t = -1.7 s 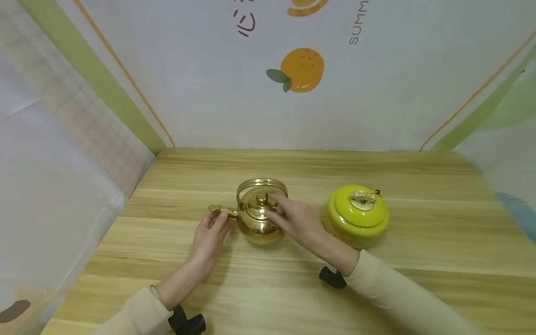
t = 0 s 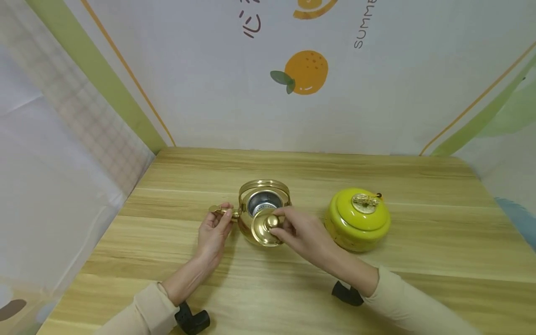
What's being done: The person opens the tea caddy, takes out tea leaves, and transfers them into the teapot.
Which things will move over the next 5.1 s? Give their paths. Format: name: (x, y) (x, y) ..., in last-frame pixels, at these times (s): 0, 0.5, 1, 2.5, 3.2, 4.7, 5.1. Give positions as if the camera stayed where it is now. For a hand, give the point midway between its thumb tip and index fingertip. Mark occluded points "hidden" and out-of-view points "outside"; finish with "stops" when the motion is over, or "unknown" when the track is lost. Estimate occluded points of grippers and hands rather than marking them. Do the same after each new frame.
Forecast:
gold teapot lid: (268, 226) (283, 260) (286, 270) stops
left hand: (226, 208) (225, 208) (226, 208) (225, 208) (225, 209) (305, 227) (323, 214)
right hand: (267, 226) (281, 263) (285, 271) (285, 273) (286, 270) (346, 240) (368, 214)

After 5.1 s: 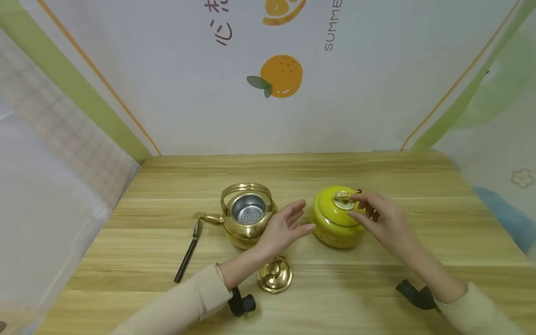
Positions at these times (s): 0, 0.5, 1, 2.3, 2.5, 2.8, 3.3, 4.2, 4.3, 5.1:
yellow tea caddy lid with tassel: (341, 206) (340, 205) (340, 205) (378, 195) (404, 207) (410, 225) (399, 229) (396, 227) (397, 227) (400, 227)
left hand: (305, 213) (318, 209) stops
right hand: (347, 210) (344, 199) (342, 199) (386, 189) (413, 205) (417, 222) (406, 227) (403, 221) (405, 218) (392, 211)

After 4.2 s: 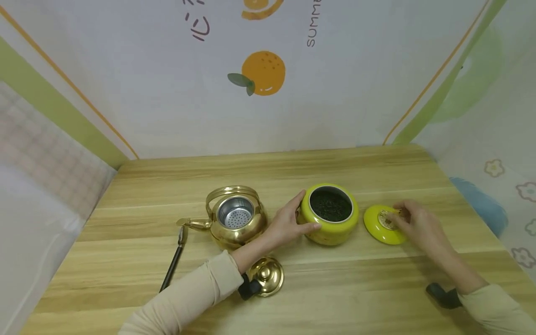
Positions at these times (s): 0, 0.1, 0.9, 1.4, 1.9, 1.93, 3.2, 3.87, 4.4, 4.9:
yellow tea caddy lid with tassel: (385, 224) (387, 224) (398, 229) stops
black-handled tea scoop: (175, 259) (175, 259) (175, 259) (175, 259) (175, 259) (175, 259) (177, 259) (168, 259) (164, 250) (208, 231)
left hand: (308, 207) (308, 207) (308, 208) (298, 224) (232, 259) (225, 259) (164, 281) (157, 282) (158, 272) (198, 256)
right hand: (388, 214) (389, 210) (377, 205) (351, 209) (341, 209) stops

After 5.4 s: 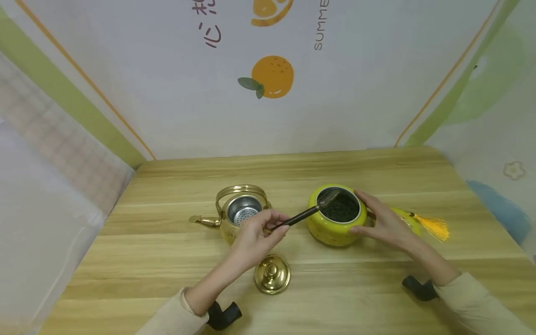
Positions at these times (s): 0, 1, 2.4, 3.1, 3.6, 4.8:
black-handled tea scoop: (305, 214) (315, 199) (319, 204) (325, 206) (318, 205) (303, 218)
left hand: (284, 227) (310, 199) (322, 206) (326, 209) (317, 206) (282, 221)

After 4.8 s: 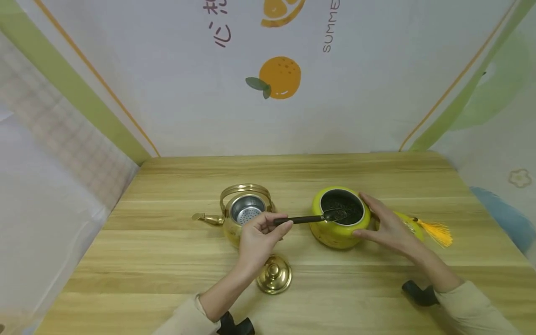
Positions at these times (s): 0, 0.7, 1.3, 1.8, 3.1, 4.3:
black-handled tea scoop: (308, 219) (239, 224) (223, 220) (224, 220) (228, 215) (256, 221)
left hand: (286, 222) (215, 231) (198, 229) (205, 227) (213, 219) (230, 225)
right hand: (353, 213) (321, 207) (268, 212) (260, 214) unknown

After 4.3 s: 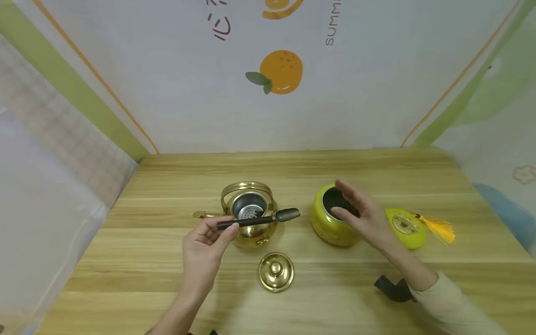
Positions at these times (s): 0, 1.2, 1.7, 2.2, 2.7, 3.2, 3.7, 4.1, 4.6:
black-handled tea scoop: (258, 221) (330, 202) (328, 194) (328, 192) (327, 193) (332, 196) stops
left hand: (231, 224) (314, 196) (318, 186) (323, 185) (322, 190) (327, 195) stops
right hand: (331, 197) (355, 210) stops

